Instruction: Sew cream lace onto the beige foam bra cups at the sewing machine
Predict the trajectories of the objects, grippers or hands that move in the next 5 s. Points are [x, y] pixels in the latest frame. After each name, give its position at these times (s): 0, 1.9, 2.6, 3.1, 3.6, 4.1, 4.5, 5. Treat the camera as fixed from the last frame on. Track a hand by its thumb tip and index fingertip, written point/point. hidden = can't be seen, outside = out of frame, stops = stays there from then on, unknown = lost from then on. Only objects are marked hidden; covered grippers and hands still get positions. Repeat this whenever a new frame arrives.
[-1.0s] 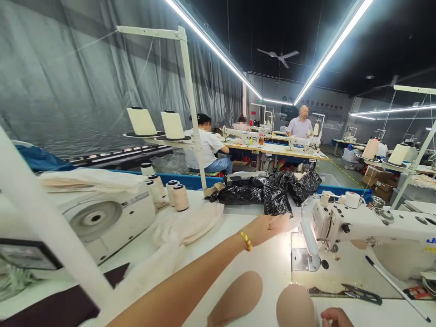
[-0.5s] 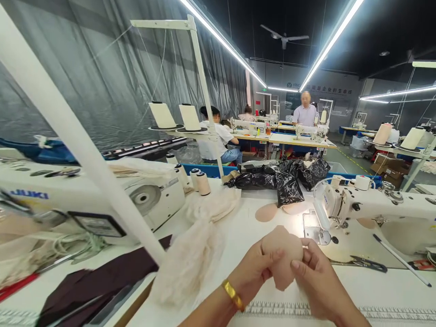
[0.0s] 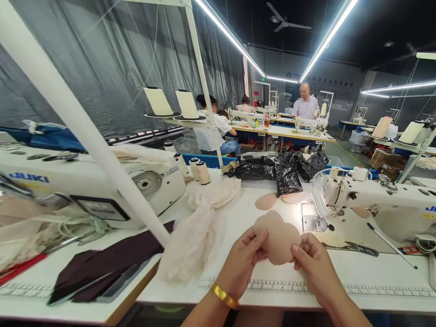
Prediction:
bunch of beige foam bra cups: [293, 197] [283, 194] [282, 201] [281, 205] [282, 218] [278, 218] stops
left hand: [267, 227]/[272, 222] [282, 185]/[285, 183] [280, 168]/[279, 165] [277, 161]/[275, 157] [270, 219]/[282, 209] [264, 201]/[264, 206] [246, 256]/[247, 247] [262, 227]/[273, 212]
right hand: [290, 243]/[293, 249] [290, 209]/[284, 195] [287, 193]/[284, 179] [291, 209]/[279, 197] [290, 235]/[286, 208] [290, 232]/[290, 204] [285, 228]/[283, 209] [294, 222]/[286, 214]

